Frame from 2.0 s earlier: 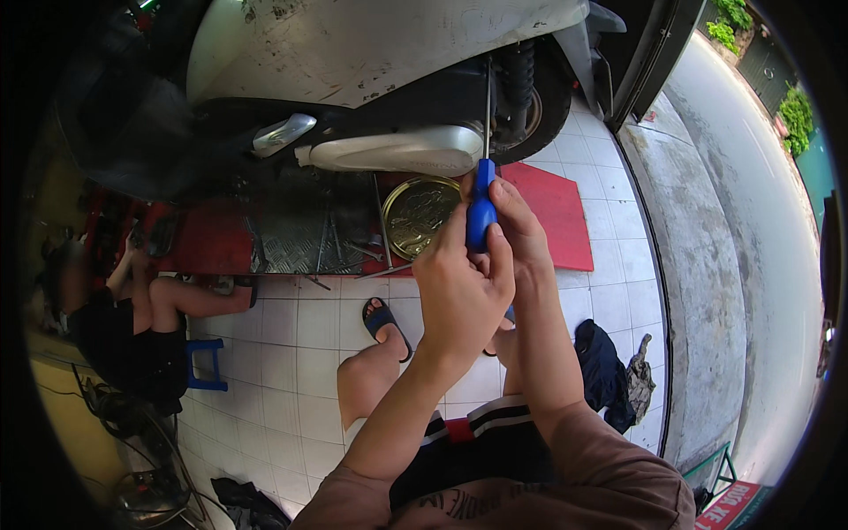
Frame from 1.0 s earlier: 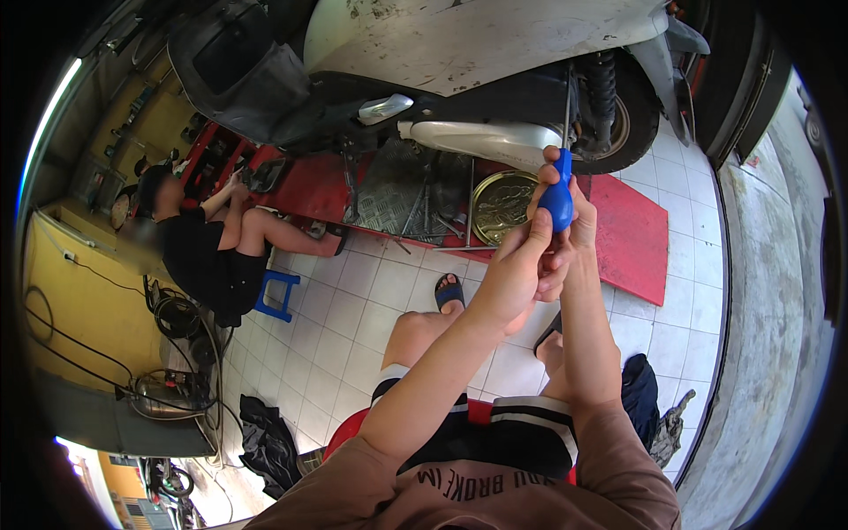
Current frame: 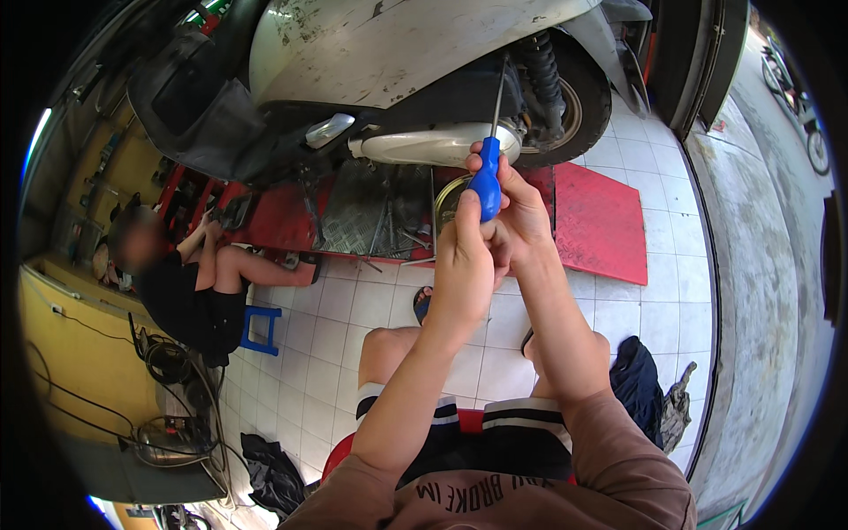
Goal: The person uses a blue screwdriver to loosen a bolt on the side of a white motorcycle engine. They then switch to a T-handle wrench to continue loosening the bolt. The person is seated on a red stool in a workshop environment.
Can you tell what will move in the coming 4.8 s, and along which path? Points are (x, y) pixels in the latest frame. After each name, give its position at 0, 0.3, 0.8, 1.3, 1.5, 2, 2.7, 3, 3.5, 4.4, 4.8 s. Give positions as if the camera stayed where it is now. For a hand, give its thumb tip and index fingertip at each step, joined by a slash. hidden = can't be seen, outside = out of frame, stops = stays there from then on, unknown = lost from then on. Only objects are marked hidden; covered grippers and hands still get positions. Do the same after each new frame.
blue-handled screwdriver: (492, 143) (489, 149) (490, 145) (479, 155) (495, 153) (497, 147) (502, 142) (499, 143) (501, 147) (501, 148) (493, 149)
left hand: (471, 193)/(503, 229) (493, 206)/(467, 229) (498, 208)/(471, 226) (454, 210)/(489, 246) (498, 215)/(473, 232) (495, 206)/(497, 234) (485, 194)/(497, 233) (497, 196)/(504, 229) (511, 210)/(512, 243) (511, 209)/(493, 242) (506, 212)/(489, 242)
right hand: (507, 157)/(477, 147) (499, 151)/(475, 161) (510, 156)/(477, 157) (498, 166)/(465, 162) (507, 158)/(482, 165) (518, 160)/(483, 154) (519, 164)/(486, 151) (524, 158)/(482, 141) (511, 160)/(480, 150) (518, 162)/(481, 152) (519, 163)/(477, 157)

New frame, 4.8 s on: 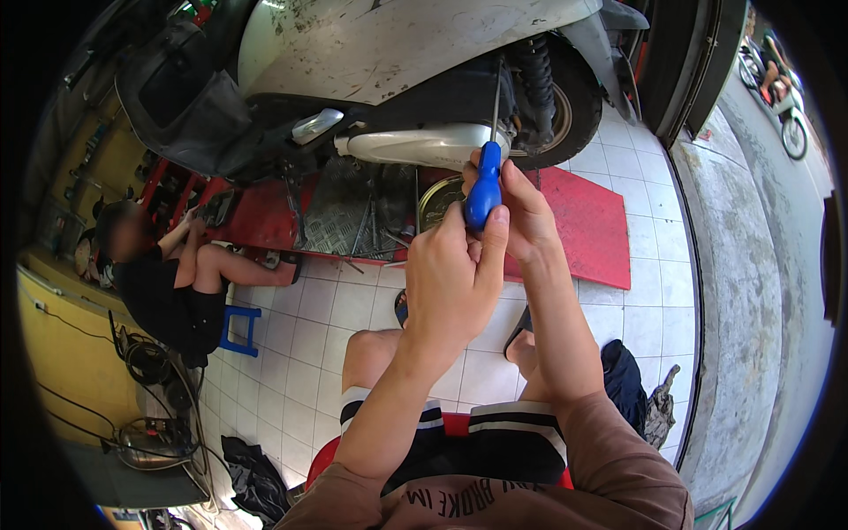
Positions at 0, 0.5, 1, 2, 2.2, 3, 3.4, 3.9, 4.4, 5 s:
blue-handled screwdriver: (492, 146) (492, 144) (498, 147) (498, 147) (492, 147) (501, 151) (492, 148) (479, 155) (491, 178) (506, 306)
left hand: (505, 211)/(484, 242) (513, 213)/(484, 244) (524, 222)/(478, 246) (514, 219)/(476, 202) (507, 221)/(466, 221) (514, 218)/(484, 197) (507, 204)/(477, 211) (500, 219)/(466, 182) (516, 261)/(480, 212) (534, 356)/(529, 330)
right hand: (517, 162)/(473, 154) (515, 166)/(472, 152) (512, 171)/(476, 149) (513, 169)/(482, 163) (503, 181)/(470, 168) (516, 159)/(489, 171) (504, 170)/(474, 164) (519, 119)/(511, 117) (513, 65)/(520, 58) (499, 243)/(501, 243)

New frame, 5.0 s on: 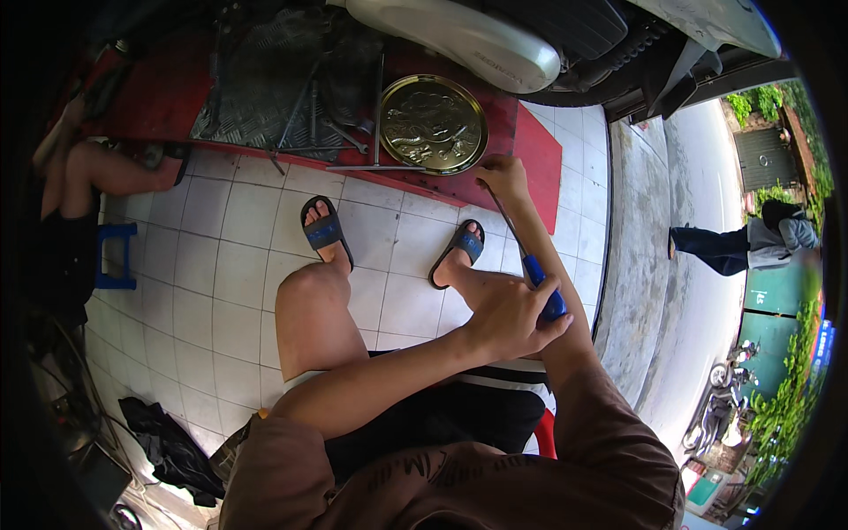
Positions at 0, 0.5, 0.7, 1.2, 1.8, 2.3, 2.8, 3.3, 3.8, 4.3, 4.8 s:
blue-handled screwdriver: (527, 257) (522, 249) (529, 251) (523, 238) (528, 213) (524, 190) (537, 166) (538, 161) (528, 154) (534, 161) (536, 162)
small metal screw: (478, 168) (465, 153) (473, 154) (458, 132) stops
left hand: (566, 319)/(552, 288) (561, 310)/(546, 287) (561, 311)/(549, 289) (552, 302)/(542, 283) (533, 283)/(537, 257) (523, 264)/(529, 241) (530, 233)/(541, 206) (529, 236)/(542, 209) (512, 221)/(524, 197) (522, 230)/(532, 205) (527, 233)/(535, 209)
right hand: (477, 168)/(476, 168) (468, 147)/(468, 151) (479, 149)/(477, 151) (476, 142)/(472, 138) (520, 139)/(509, 124) (527, 147)/(513, 128) (543, 140)/(528, 125) (536, 140)/(526, 122) (532, 151)/(515, 146) (537, 155)/(520, 151) (537, 160)/(523, 158)

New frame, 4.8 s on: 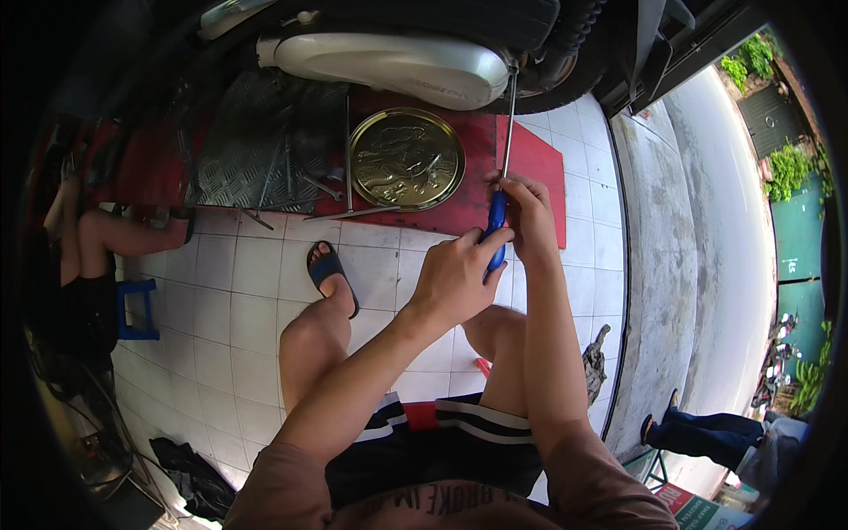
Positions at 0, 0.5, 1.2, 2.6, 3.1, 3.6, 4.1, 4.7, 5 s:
blue-handled screwdriver: (502, 184) (530, 190) (483, 157) (453, 210) (457, 226) (447, 216) (453, 219) (448, 233) (457, 215)
left hand: (502, 265)/(507, 238) (497, 281)/(513, 262) (473, 269)/(476, 264) (469, 300)/(479, 281) (472, 300)/(475, 282) (468, 300)/(469, 279) (470, 300)/(472, 279) (471, 304)/(475, 283) (466, 289)/(472, 265)
right hand: (505, 182)/(489, 183) (522, 208)/(510, 210) (478, 181)/(461, 191) (453, 229)/(448, 242) (445, 228)/(444, 241) (442, 224)/(444, 237) (443, 224)/(445, 238) (447, 239)/(450, 248) (458, 218)/(462, 230)

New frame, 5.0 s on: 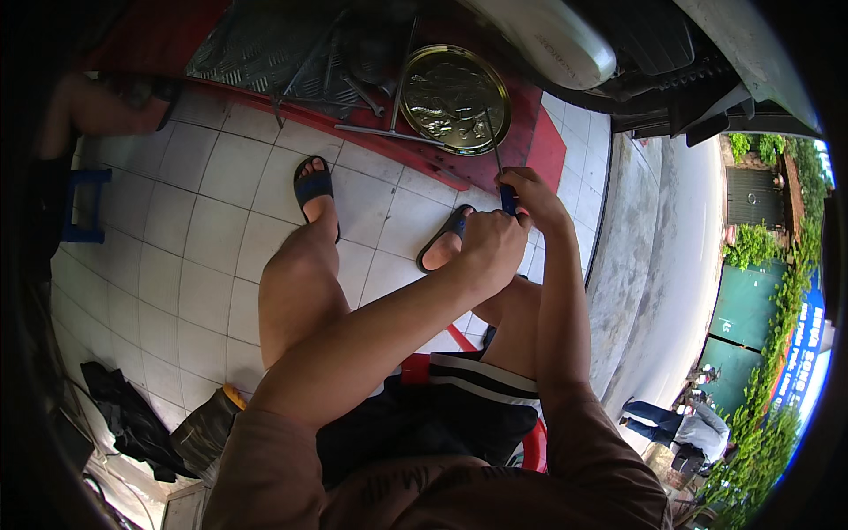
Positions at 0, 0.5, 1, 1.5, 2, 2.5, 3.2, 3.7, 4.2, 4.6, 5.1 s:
metal T-handle wrench: (400, 93) (400, 93) (400, 93) (400, 93) (400, 93) (402, 88) (343, 41) (471, 150) (451, 93) (430, 76) (405, 71)
left hand: (502, 248)/(513, 226) (479, 278)/(478, 258) (483, 275)/(481, 252) (481, 277)/(474, 253) (389, 148)/(383, 122) (367, 144)/(377, 120) (324, 70)/(324, 73) (460, 196)/(453, 174) (450, 173)/(431, 181) (415, 138)/(401, 146) (410, 94)/(391, 115)
right hand: (504, 176)/(501, 188) (508, 171)/(505, 176) (505, 177)/(503, 177) (492, 164)/(501, 160) (491, 152)/(494, 151) (507, 147)/(509, 141) (475, 159)/(449, 159) (478, 102)/(438, 104) (432, 68)/(410, 78) (401, 39)/(382, 51) (384, 36)/(357, 46)

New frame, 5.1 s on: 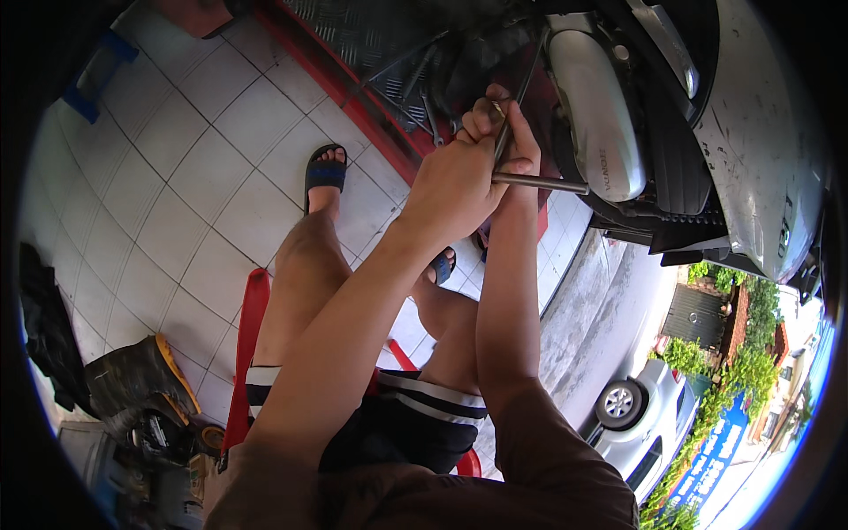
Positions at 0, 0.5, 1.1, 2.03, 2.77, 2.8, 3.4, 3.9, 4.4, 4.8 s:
metal T-handle wrench: (505, 132) (463, 59) (449, 61) (450, 44) (426, 20) (426, 23) (436, 32) (446, 39) (460, 74) (457, 75)
left hand: (517, 162)/(484, 165) (469, 63)/(426, 100) (424, 85)/(451, 107) (378, 49)/(425, 41) (434, 294)/(416, 295) (432, 321)/(415, 321) (432, 235)/(417, 231) (387, 63)/(390, 28) (418, 98)/(408, 115) (390, 163)/(411, 140)
right hand: (517, 102)/(488, 93) (486, 143)/(456, 132) (461, 105)/(430, 88) (454, 32)/(437, 40) (460, 3)/(443, 11) (459, 3)/(442, 11) (469, 13)/(452, 19) (474, 19)/(457, 24) (459, 75)/(441, 74) (472, 65)/(452, 71)

